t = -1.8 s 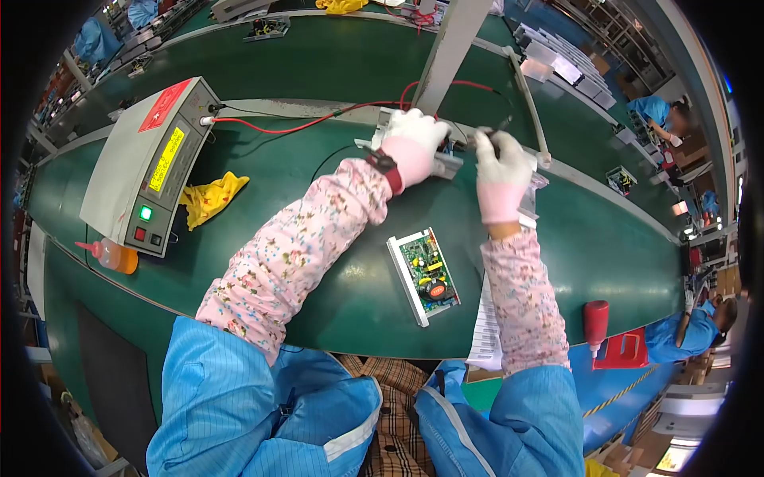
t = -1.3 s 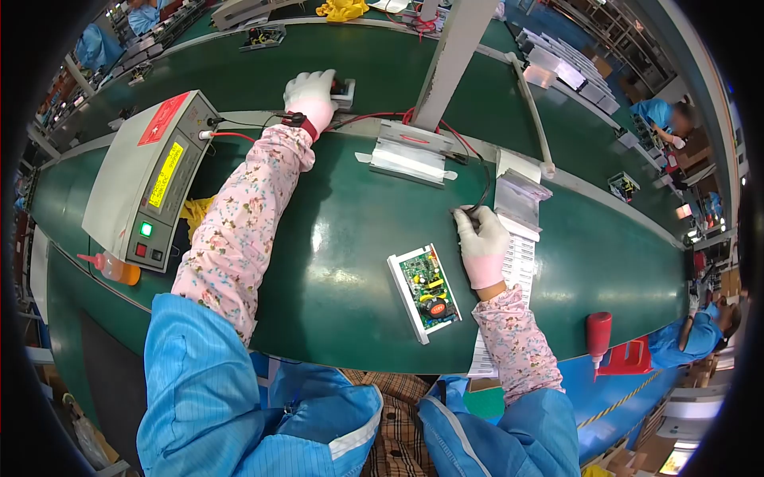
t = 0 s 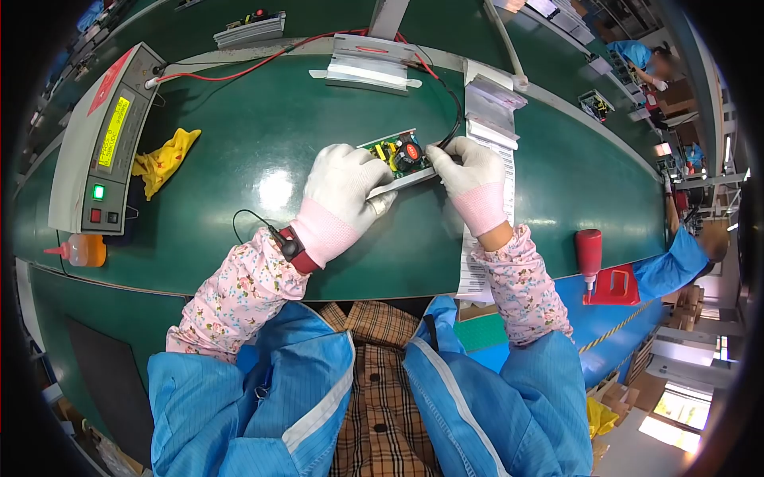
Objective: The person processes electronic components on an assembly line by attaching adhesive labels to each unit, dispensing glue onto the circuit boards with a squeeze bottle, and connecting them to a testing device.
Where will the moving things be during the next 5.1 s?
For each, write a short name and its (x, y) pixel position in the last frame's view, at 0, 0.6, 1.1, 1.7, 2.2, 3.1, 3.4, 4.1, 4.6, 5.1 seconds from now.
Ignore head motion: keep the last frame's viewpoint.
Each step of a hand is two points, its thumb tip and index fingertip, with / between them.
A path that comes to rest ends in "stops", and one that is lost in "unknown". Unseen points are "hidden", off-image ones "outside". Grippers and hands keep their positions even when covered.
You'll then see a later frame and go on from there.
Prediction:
circuit board in aluminum housing: (396, 162) (394, 161) (398, 159) (379, 69) stops
circuit board in aluminum housing: (596, 106) (596, 106) (596, 106) (596, 106) (596, 106) (596, 106) (596, 106) (596, 106) (596, 106) (563, 78)
black test lead with clip: (445, 141) (446, 140) (441, 138) (421, 56) stops
strip of barcode labels: (475, 262) (475, 262) (475, 262) (475, 262) (475, 262) (475, 262) (500, 224) (496, 216) (480, 234) (480, 234)
small barcode label: hidden hidden hidden hidden hidden hidden hidden (506, 300) (568, 157) (571, 56)
left hand: (387, 196)/(384, 182) (387, 196)/(382, 181) (388, 189)/(387, 174) (352, 76)/(355, 52) (101, 198)/(75, 193) (396, 233)/(396, 205) (448, 287)/(447, 273) (487, 276)/(479, 280) (486, 276)/(487, 256) (485, 267)/(485, 253)
right hand: (435, 150)/(442, 158) (437, 151)/(443, 160) (432, 152)/(438, 155) (443, 148)/(443, 136) (443, 146)/(440, 136) (524, 271)/(531, 259) (506, 292)/(515, 270) (512, 306)/(520, 289) (570, 181)/(572, 169) (569, 84)/(575, 62)

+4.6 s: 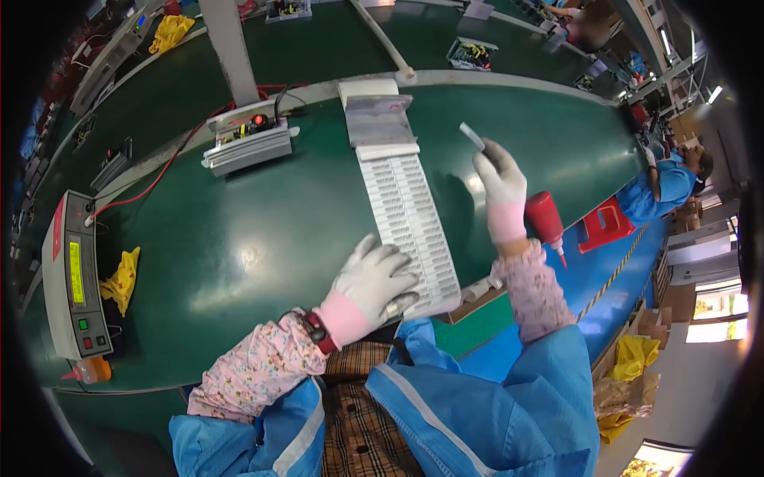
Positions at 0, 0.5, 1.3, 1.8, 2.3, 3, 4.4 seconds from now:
circuit board in aluminum housing: (473, 54) (454, 51) (311, 160) (278, 237) (282, 235) (278, 237) (292, 209)
small barcode label: (472, 135) (457, 22) (389, 87) (299, 203) (300, 207) (300, 209) hidden
left hand: (416, 298)/(412, 276) (407, 290)/(407, 274) (343, 242)/(331, 212) (270, 213)/(272, 203) (275, 213)/(279, 206) (284, 214)/(280, 207) (308, 246)/(302, 209)
right hand: (481, 159)/(483, 144) (466, 51)/(463, 27) (352, 148)/(325, 77) (309, 198)/(311, 184) (317, 192)/(320, 196) (314, 221)/(305, 192) (533, 230)/(557, 210)

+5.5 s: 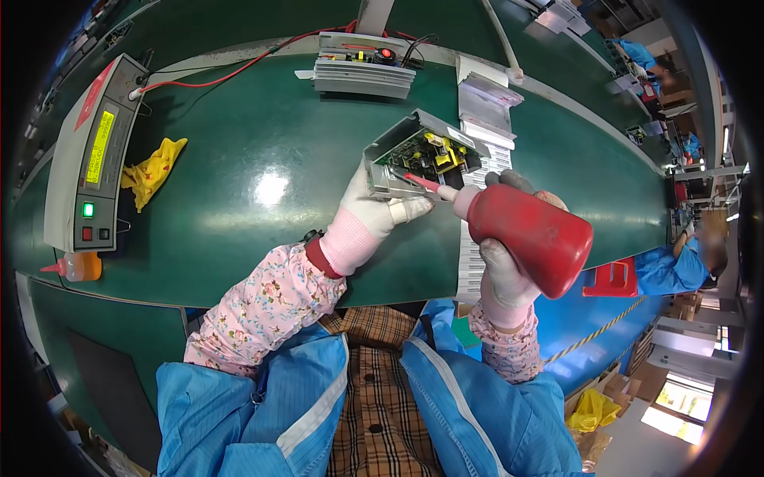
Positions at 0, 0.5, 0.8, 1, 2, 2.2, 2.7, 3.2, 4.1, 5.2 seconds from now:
circuit board in aluminum housing: (424, 155) (423, 154) (412, 144) (418, 148) (419, 147) (411, 159) (409, 187) (411, 181) (382, 205) (397, 229)
red squeeze bottle: (525, 236) (550, 224) (574, 248) (547, 248) (546, 243) (552, 228) (592, 268) (585, 269) (583, 219) (582, 210)
left hand: (422, 206)/(424, 177) (422, 202)/(421, 169) (416, 185)/(412, 151) (418, 187)/(415, 154) (413, 185)/(416, 155) (386, 195)/(407, 152) (394, 256)/(412, 190) (398, 245)/(415, 178) (362, 148)/(413, 173) (377, 186)/(414, 200)
right hand: (467, 244)/(535, 196) (540, 239)/(557, 185) (581, 258)/(565, 206) (519, 254)/(557, 211) (521, 249)/(547, 208) (569, 245)/(549, 199) (572, 273)/(605, 229) (542, 266)/(601, 235) (569, 233)/(574, 184) (562, 222)/(569, 178)

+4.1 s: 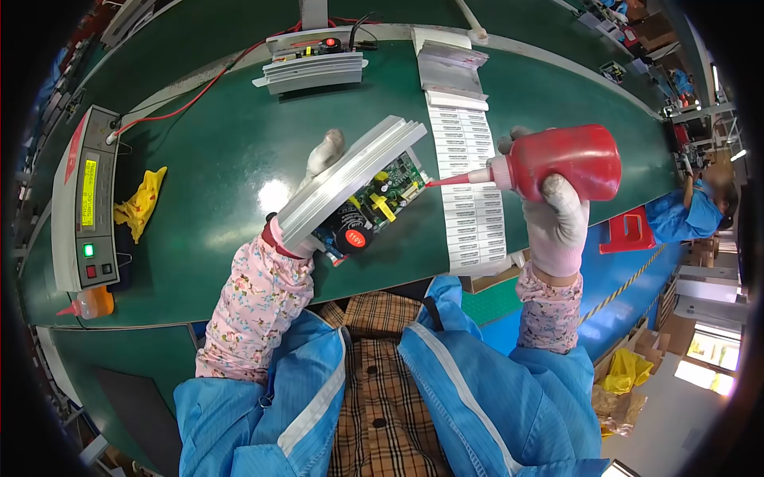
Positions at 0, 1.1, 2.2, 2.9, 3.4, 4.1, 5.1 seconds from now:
circuit board in aluminum housing: (313, 66) (313, 66) (313, 66) (330, 57) (251, 23) (179, 63) (179, 63)
circuit board in aluminum housing: (358, 191) (376, 213) (367, 192) (368, 195) (368, 195) (370, 194) (361, 153)
red squeeze bottle: (559, 163) (554, 153) (592, 194) (595, 204) stops
black test lead with clip: (353, 33) (353, 33) (353, 33) (358, 31) (385, 79) (388, 84) (406, 119)
left hand: (322, 139)/(380, 153) (339, 173)/(388, 180) (343, 180)/(324, 164) (341, 66)/(333, 39) (259, 49)/(245, 25) (335, 213)/(340, 186) (355, 191)/(348, 176)
right hand: (548, 183)/(547, 128) (539, 172)/(540, 123) (588, 197)/(605, 178) (352, 42)/(367, 45) (375, 90)/(381, 86) (377, 96)/(383, 95) (397, 135)/(408, 140)

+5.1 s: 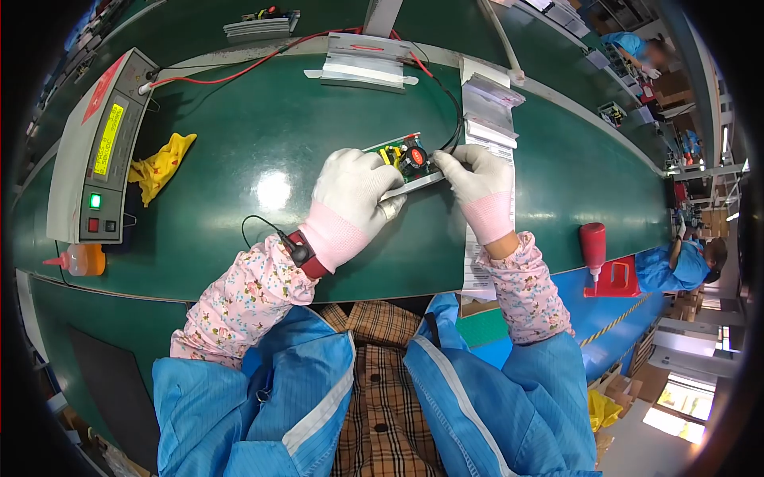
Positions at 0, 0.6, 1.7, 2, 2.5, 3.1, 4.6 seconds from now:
circuit board in aluminum housing: (402, 166) (388, 81) (375, 72) stops
black test lead with clip: (450, 143) (423, 52) stops
strip of barcode labels: (476, 260) (476, 260) (476, 260) (476, 260) (502, 226) (503, 224) (491, 218)
small barcode label: hidden hidden hidden hidden hidden (520, 284) (530, 131)
left hand: (397, 200)/(394, 185) (373, 93)/(373, 76) (104, 197)/(77, 196) (328, 195)/(326, 170) (475, 291)/(480, 272) (492, 279)/(495, 263) (496, 264)/(498, 245)
right hand: (443, 157)/(448, 162) (455, 151)/(458, 139) (476, 168)/(476, 152) (527, 252)/(536, 236) (517, 285)/(524, 265) (533, 290)/(535, 284) (538, 150)/(537, 143)

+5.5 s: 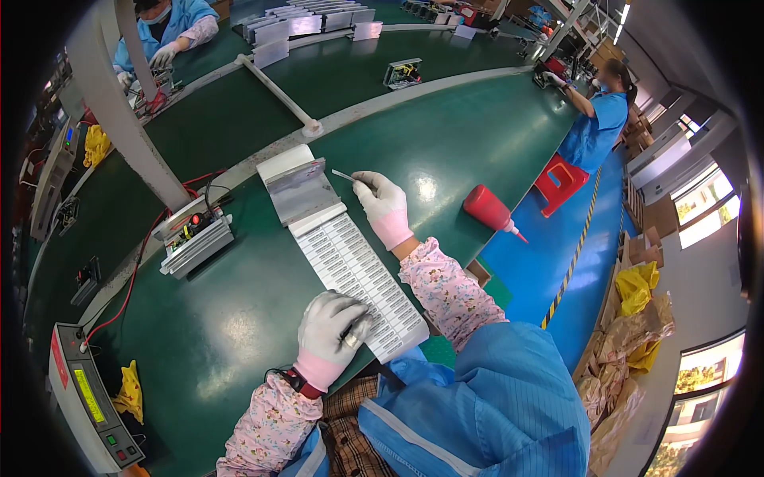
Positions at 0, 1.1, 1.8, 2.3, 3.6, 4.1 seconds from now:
circuit board in aluminum housing: (402, 74) (402, 74) (402, 74) (402, 74) (251, 202) (251, 322)
small barcode label: (344, 175) (343, 176) (344, 174) (366, 129) hidden (230, 288)
left hand: (370, 326)/(364, 308) (368, 323)/(362, 307) (371, 323)/(364, 307) (371, 323)/(363, 308) (316, 314)/(305, 294) (221, 316)/(211, 306)
right hand: (359, 187)/(356, 178) (360, 186)/(356, 179) (359, 185)/(356, 178) (377, 141)/(379, 132) (281, 180)/(247, 121) (247, 302)/(228, 275)

